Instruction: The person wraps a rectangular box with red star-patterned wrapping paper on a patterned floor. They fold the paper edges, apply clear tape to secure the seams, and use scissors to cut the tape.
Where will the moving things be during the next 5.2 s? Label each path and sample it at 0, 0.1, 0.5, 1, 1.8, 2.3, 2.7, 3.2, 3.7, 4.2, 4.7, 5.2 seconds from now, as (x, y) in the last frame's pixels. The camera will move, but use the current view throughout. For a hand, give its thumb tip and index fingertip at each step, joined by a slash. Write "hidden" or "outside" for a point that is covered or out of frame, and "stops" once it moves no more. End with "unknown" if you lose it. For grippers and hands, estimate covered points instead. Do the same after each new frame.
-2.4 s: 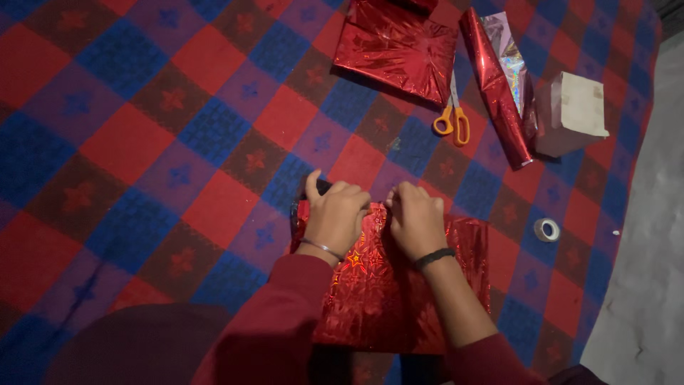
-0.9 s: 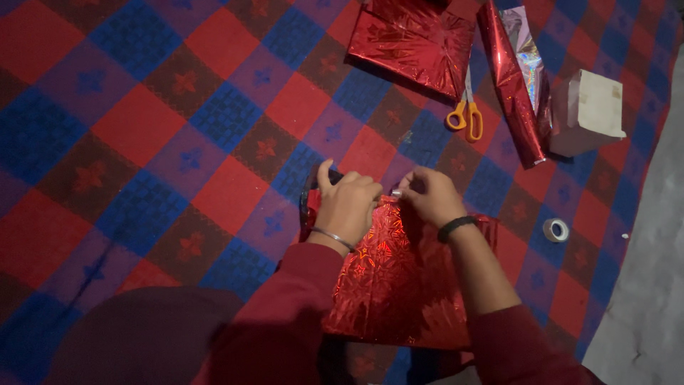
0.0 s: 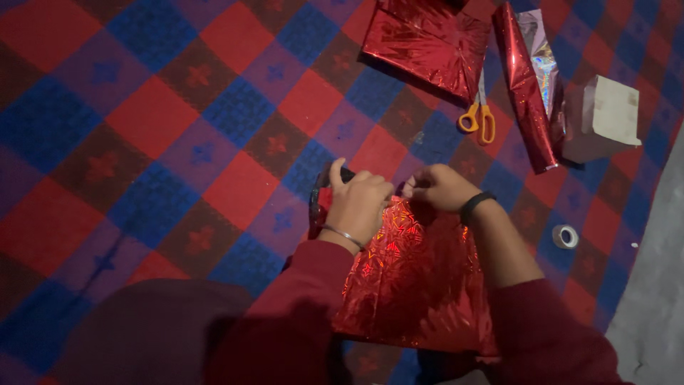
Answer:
right hand: (413, 194)/(410, 196) (412, 194)/(410, 196) (410, 195)/(409, 196) (416, 181)/(407, 183) (414, 184)/(405, 170) (412, 194)/(407, 169) (408, 210)/(413, 182) (402, 218)/(405, 197) (400, 226)/(408, 201) (405, 233)/(426, 201) (378, 240)/(411, 204) (393, 237)/(417, 207)

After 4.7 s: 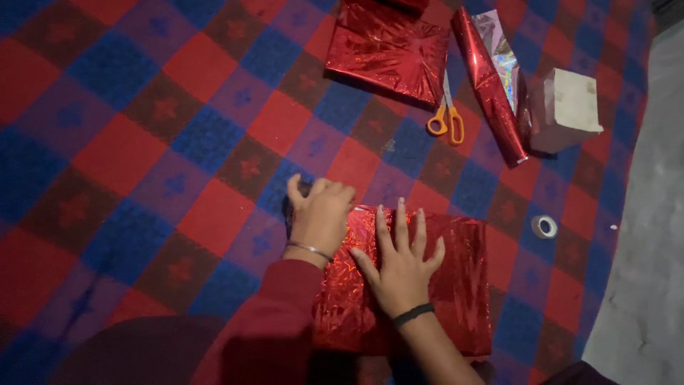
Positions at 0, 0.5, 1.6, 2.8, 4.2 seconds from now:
left hand: (348, 203)/(350, 202) (350, 209)/(353, 200) (311, 204)/(313, 201) (316, 228)/(290, 229) (325, 196)/(317, 156)
right hand: (355, 250)/(382, 210) (369, 245)/(388, 213) (378, 250)/(391, 219) (343, 218)/(339, 199) (344, 221)/(350, 196)

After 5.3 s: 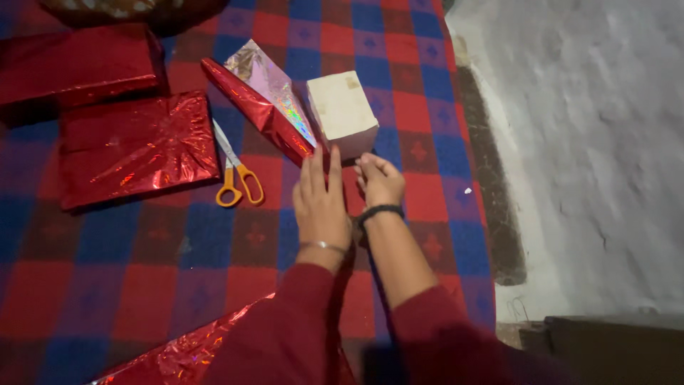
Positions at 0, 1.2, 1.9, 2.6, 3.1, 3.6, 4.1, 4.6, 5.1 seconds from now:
box in red star-patterned wrapping paper: (219, 358) (219, 358) outside outside outside outside outside stops
strip of clear tape: hidden (348, 142) outside outside outside outside outside outside outside
left hand: (338, 197)/(331, 149) (334, 164)/(335, 122) outside outside outside outside outside outside outside
right hand: (365, 160)/(364, 158) (358, 140)/(355, 142) outside outside outside outside outside outside outside

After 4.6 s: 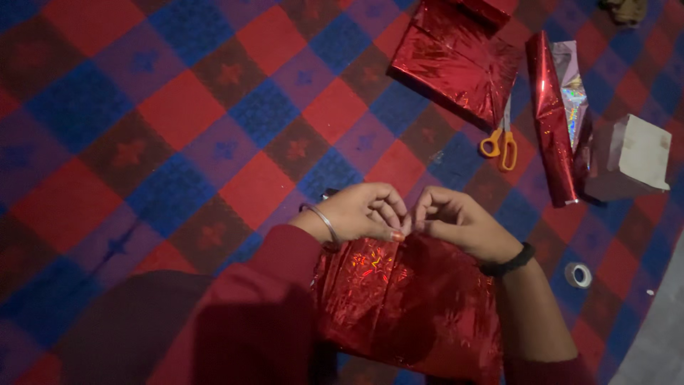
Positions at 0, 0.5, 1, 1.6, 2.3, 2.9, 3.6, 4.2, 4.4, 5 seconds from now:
box in red star-patterned wrapping paper: (413, 297) (413, 297) (413, 297) (419, 292) (423, 292) (424, 290) (429, 283) (429, 287) (428, 287) (431, 292)
strip of clear tape: (405, 227) (408, 228) (400, 228) (396, 209) (390, 209) (394, 205) (406, 214) (402, 217) (401, 216) (400, 211)
left hand: (394, 234)/(399, 217) (400, 237)/(403, 235) (380, 239)/(384, 238) (389, 227)/(393, 227) (386, 222)/(389, 228) (387, 223)/(389, 227) (394, 233)/(395, 240) (398, 235)/(400, 242) (398, 235)/(399, 240) (396, 227)/(399, 234)
right hand: (422, 226)/(422, 226) (424, 225)/(423, 224) (419, 218)/(419, 220) (400, 197)/(403, 194) (393, 199)/(394, 197) (400, 199)/(401, 194) (417, 205)/(416, 202) (404, 205)/(410, 198) (406, 204)/(409, 199) (405, 199)/(405, 196)

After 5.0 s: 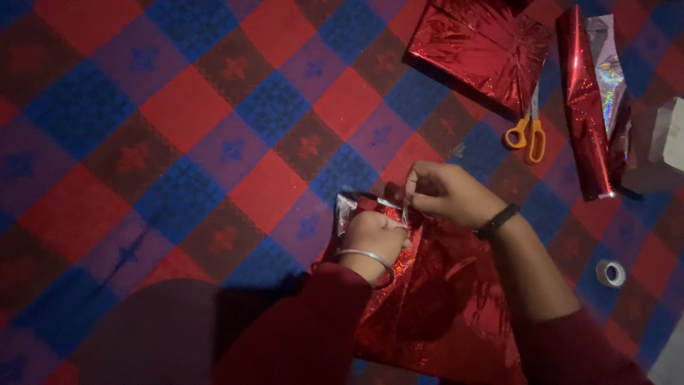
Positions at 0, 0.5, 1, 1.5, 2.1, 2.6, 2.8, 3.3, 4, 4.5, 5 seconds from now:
box in red star-patterned wrapping paper: (440, 297) (438, 289) (439, 292) (437, 294) (441, 296) (430, 297) (427, 297) (422, 293) stops
strip of clear tape: (406, 213) (413, 218) (407, 209) (413, 221) (430, 235) (409, 251) (405, 244) (397, 220) (387, 214) stops
left hand: (403, 229)/(406, 236) (401, 236)/(403, 241) (399, 224)/(401, 232) (400, 232)/(402, 237) (381, 213)/(383, 182) (387, 213)/(385, 203) (381, 207)/(380, 204) (375, 204)/(376, 202) stops
right hand: (411, 201)/(410, 198) (428, 208)/(429, 203) (420, 201)/(421, 193) (435, 216)/(440, 208) (457, 242)/(461, 227) (431, 255)/(430, 232) (430, 248)/(427, 228) (412, 217)/(408, 204) (399, 207)/(396, 204) (392, 203)/(392, 200) (393, 199)/(393, 194)

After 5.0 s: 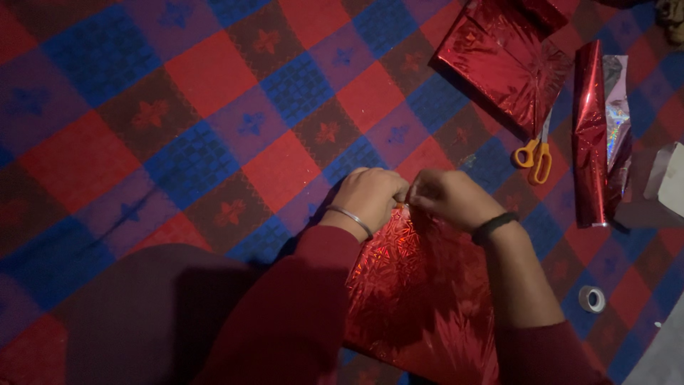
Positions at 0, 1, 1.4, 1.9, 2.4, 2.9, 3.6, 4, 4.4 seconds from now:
right hand: (417, 198)/(416, 194) (407, 235)/(413, 217) (402, 240)/(407, 224) (406, 237)/(409, 231) (405, 236)/(407, 231) (415, 228)/(417, 223) (403, 231)/(406, 221) (401, 234)/(404, 223) (393, 237)/(398, 225)

